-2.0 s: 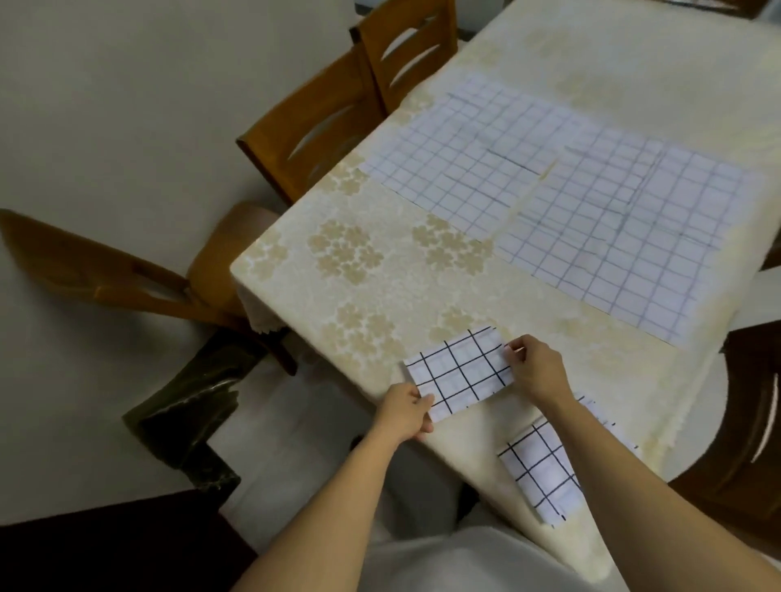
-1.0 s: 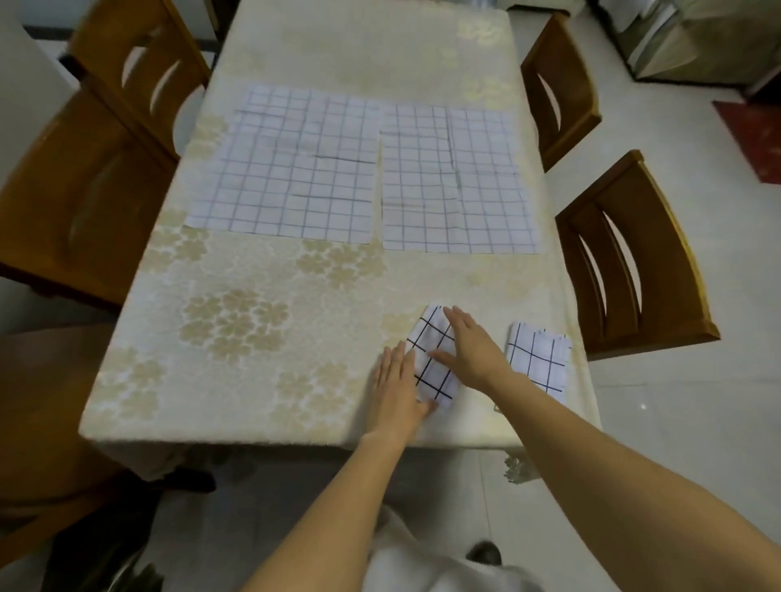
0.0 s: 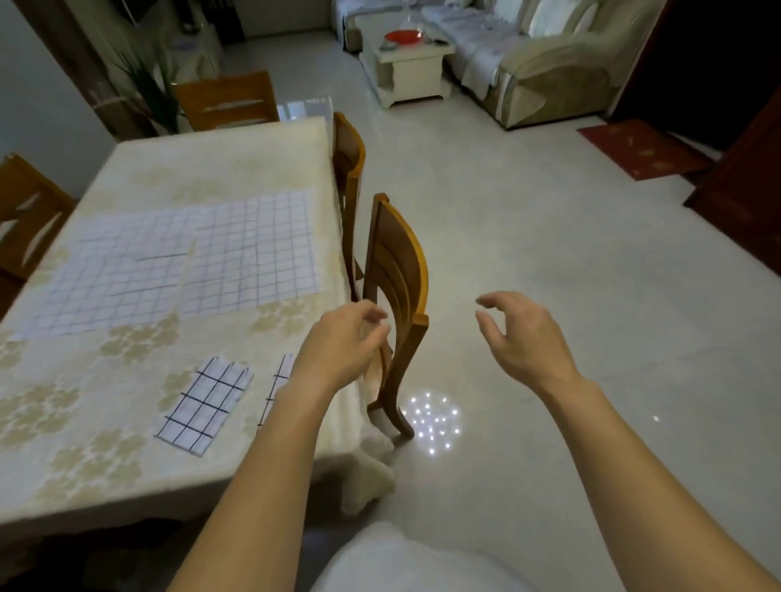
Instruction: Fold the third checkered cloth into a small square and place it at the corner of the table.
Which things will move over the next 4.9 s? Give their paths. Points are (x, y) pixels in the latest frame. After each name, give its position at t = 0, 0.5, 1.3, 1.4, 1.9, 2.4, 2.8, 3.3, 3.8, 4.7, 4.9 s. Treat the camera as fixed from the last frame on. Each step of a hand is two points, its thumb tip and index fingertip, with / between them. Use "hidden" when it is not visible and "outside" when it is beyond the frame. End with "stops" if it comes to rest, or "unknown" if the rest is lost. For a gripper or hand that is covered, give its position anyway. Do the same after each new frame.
left hand: (388, 319)/(387, 310) (454, 203)/(448, 202) (375, 153)/(363, 153) (378, 140)/(368, 144) (372, 91)/(365, 95) (348, 36)/(341, 41) (323, 33)/(317, 39) (280, 44)/(274, 51) (249, 48)/(244, 55) (276, 54)/(278, 58) (264, 67)/(265, 72)
right hand: (480, 312)/(480, 299) (516, 203)/(514, 196) (404, 135)/(396, 136) (404, 115)/(396, 118) (393, 72)/(385, 74) (367, 30)/(361, 31) (334, 29)/(327, 30) (283, 33)/(272, 36) (244, 43)/(232, 45) (253, 55)/(244, 55) (243, 67)/(233, 68)

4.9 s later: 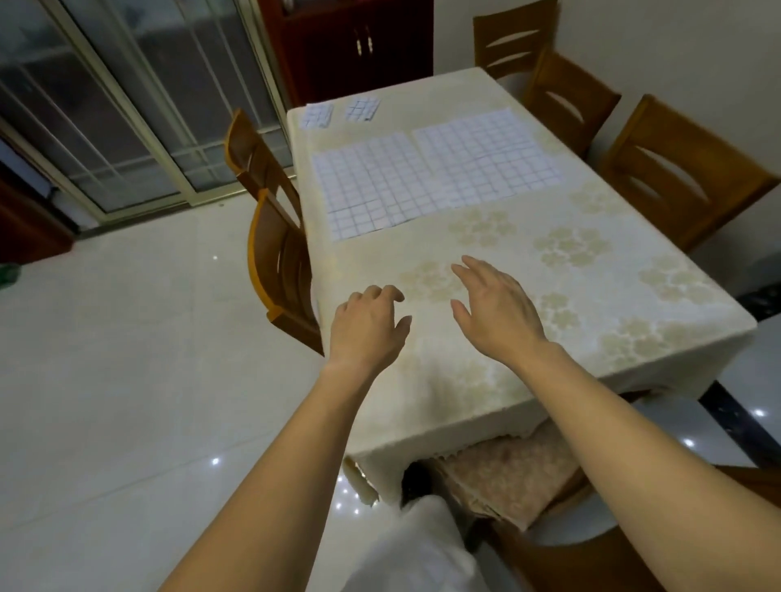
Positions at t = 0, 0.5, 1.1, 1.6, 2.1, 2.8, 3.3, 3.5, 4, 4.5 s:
white checkered cloth: (372, 182) (372, 182) (373, 177) (388, 219) (429, 296) (426, 295) (477, 301) (482, 300) (495, 298) (492, 297)
left hand: (408, 311)/(398, 292) (390, 267)/(369, 231) (385, 271)/(367, 229) (396, 304)/(393, 283) (484, 385)/(474, 359) (463, 364)/(422, 343) (510, 339)/(483, 318) (480, 324)/(442, 295) (490, 303)/(461, 285) (443, 288)/(418, 273)
right hand: (456, 299)/(458, 263) (411, 251)/(413, 228) (384, 245)/(389, 227) (410, 292)/(419, 281) (487, 374)/(492, 347) (461, 342)/(474, 310) (541, 326)/(536, 274) (508, 298)/(512, 260) (514, 284)/(516, 256) (522, 261)/(527, 247)

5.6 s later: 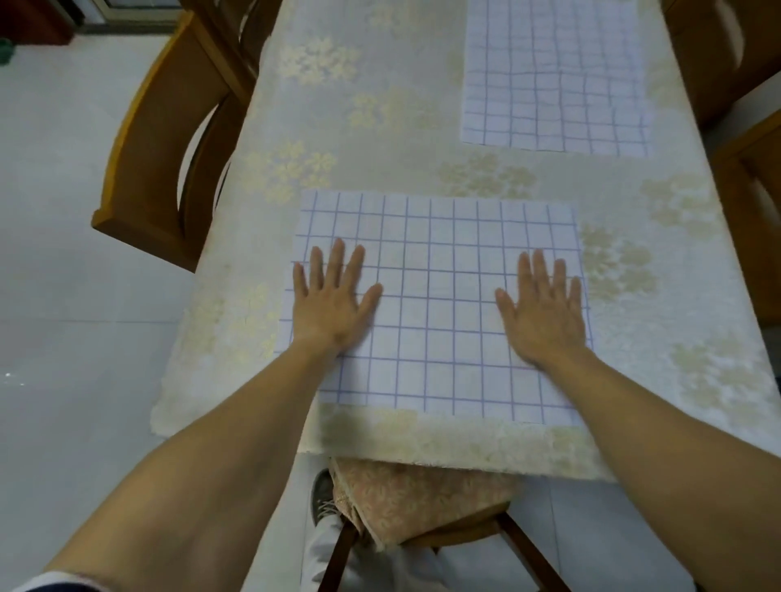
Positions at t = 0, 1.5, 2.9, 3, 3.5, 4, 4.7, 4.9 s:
white checkered cloth: (437, 299) (444, 299) (440, 298) (438, 296) (377, 298) (358, 296) stops
left hand: (372, 283)/(352, 246) (438, 313)/(428, 255) (438, 317)/(424, 253) (441, 320)/(427, 251) (324, 262)/(319, 226) (292, 281)/(290, 248) (283, 277)/(288, 246) (278, 274)/(281, 245)
right hand: (508, 289)/(534, 257) (573, 281)/(588, 300) (535, 214)/(505, 214) (508, 208)/(479, 197) (369, 211)/(377, 192) (301, 265)/(317, 246) (294, 295)/(312, 249) (290, 293)/(309, 248)

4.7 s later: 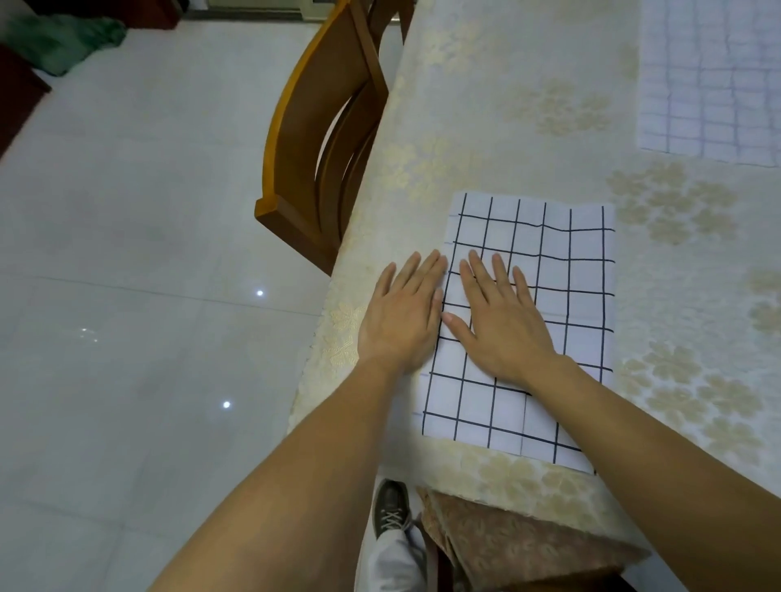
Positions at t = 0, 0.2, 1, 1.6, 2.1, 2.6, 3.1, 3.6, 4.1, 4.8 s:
white checkered cloth: (519, 323) (517, 323) (516, 316) (516, 316) (516, 316) (516, 316) (516, 316) (517, 313) (529, 320) (641, 428)
left hand: (435, 289)/(438, 254) (429, 285)/(431, 251) (449, 294)/(448, 262) (611, 365)/(615, 302) (629, 405)/(606, 299) (572, 254)/(605, 215) (575, 307)/(600, 215) (591, 337)/(609, 314) (601, 340)/(609, 321) (622, 305)/(602, 298)
right hand: (447, 311)/(466, 260) (443, 309)/(462, 259) (594, 287)/(592, 257) (602, 304)/(602, 256) (600, 298)/(607, 250) (593, 294)/(604, 253) (597, 453)/(618, 342) (585, 369)/(601, 364) (589, 367)/(614, 362) (755, 394)/(762, 389)

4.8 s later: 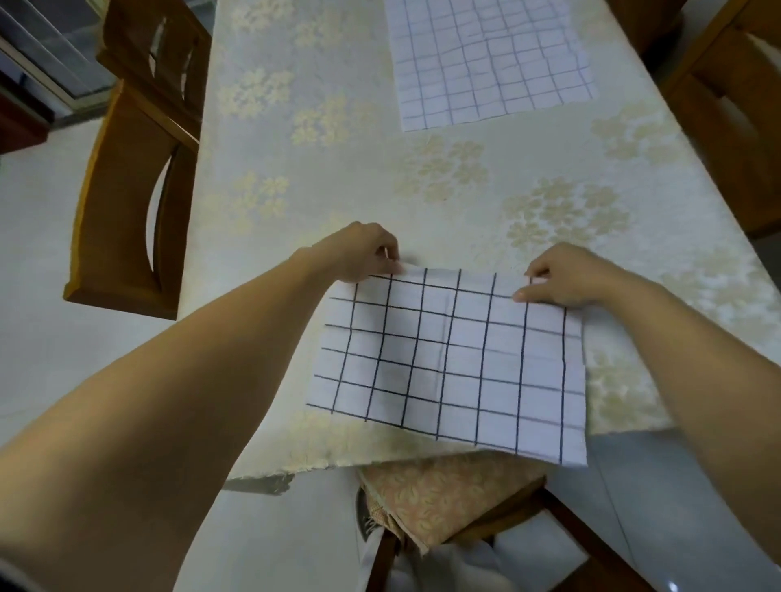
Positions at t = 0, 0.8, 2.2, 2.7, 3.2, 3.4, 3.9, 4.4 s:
white checkered cloth: (449, 356) (442, 313) (443, 313) (443, 313) (431, 317) (429, 317) (379, 330) (375, 327)
left hand: (400, 264)/(391, 263) (393, 294)/(377, 256) (445, 333)/(414, 274) (436, 322)/(415, 274) (438, 329)/(424, 281) (442, 334)/(422, 279) (323, 313)/(309, 277) (310, 326)/(304, 289)
right hand: (509, 298)/(524, 291) (464, 275)/(481, 233) (523, 262)/(541, 272) (530, 248)/(553, 278) (449, 243)/(460, 269) (454, 244)/(464, 280) (393, 257)/(409, 288) (361, 309)/(371, 266)

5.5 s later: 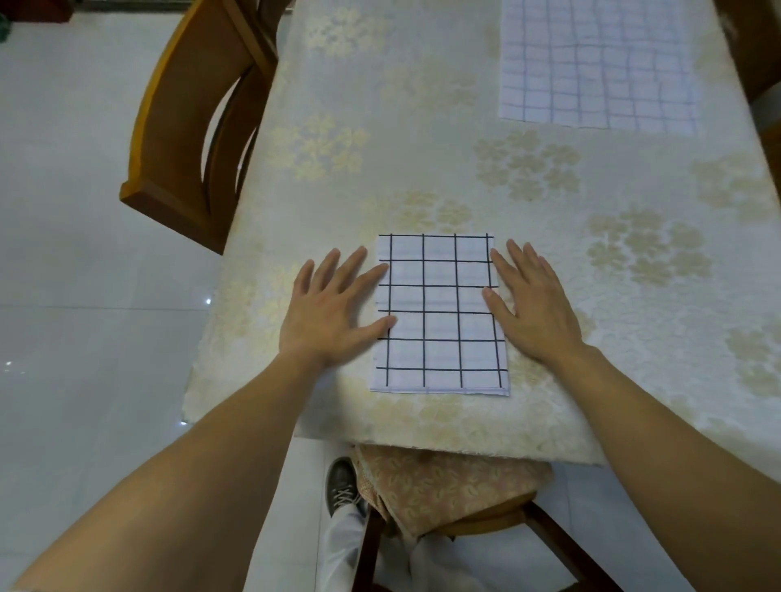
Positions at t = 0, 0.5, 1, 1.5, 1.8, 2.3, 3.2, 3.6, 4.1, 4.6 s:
white checkered cloth: (441, 311) (441, 311) (441, 311) (441, 311) (441, 311) (441, 311) (441, 311) (441, 311) (442, 313) (505, 338)
left hand: (392, 312)/(381, 261) (491, 344)/(489, 296) (520, 366)/(487, 289) (524, 390)/(504, 295) (487, 284)/(469, 252) (432, 282)/(405, 231) (512, 361)/(477, 305) (426, 320)/(407, 272) (415, 322)/(391, 274) (393, 288)/(372, 257)
right hand: (489, 288)/(498, 250) (494, 292)/(491, 255) (495, 265)/(489, 232) (496, 254)/(492, 221) (495, 257)/(493, 222) (486, 264)/(487, 232) (487, 263)/(489, 231) (488, 263)/(489, 232) (491, 297)/(506, 308) (526, 303)/(555, 296)

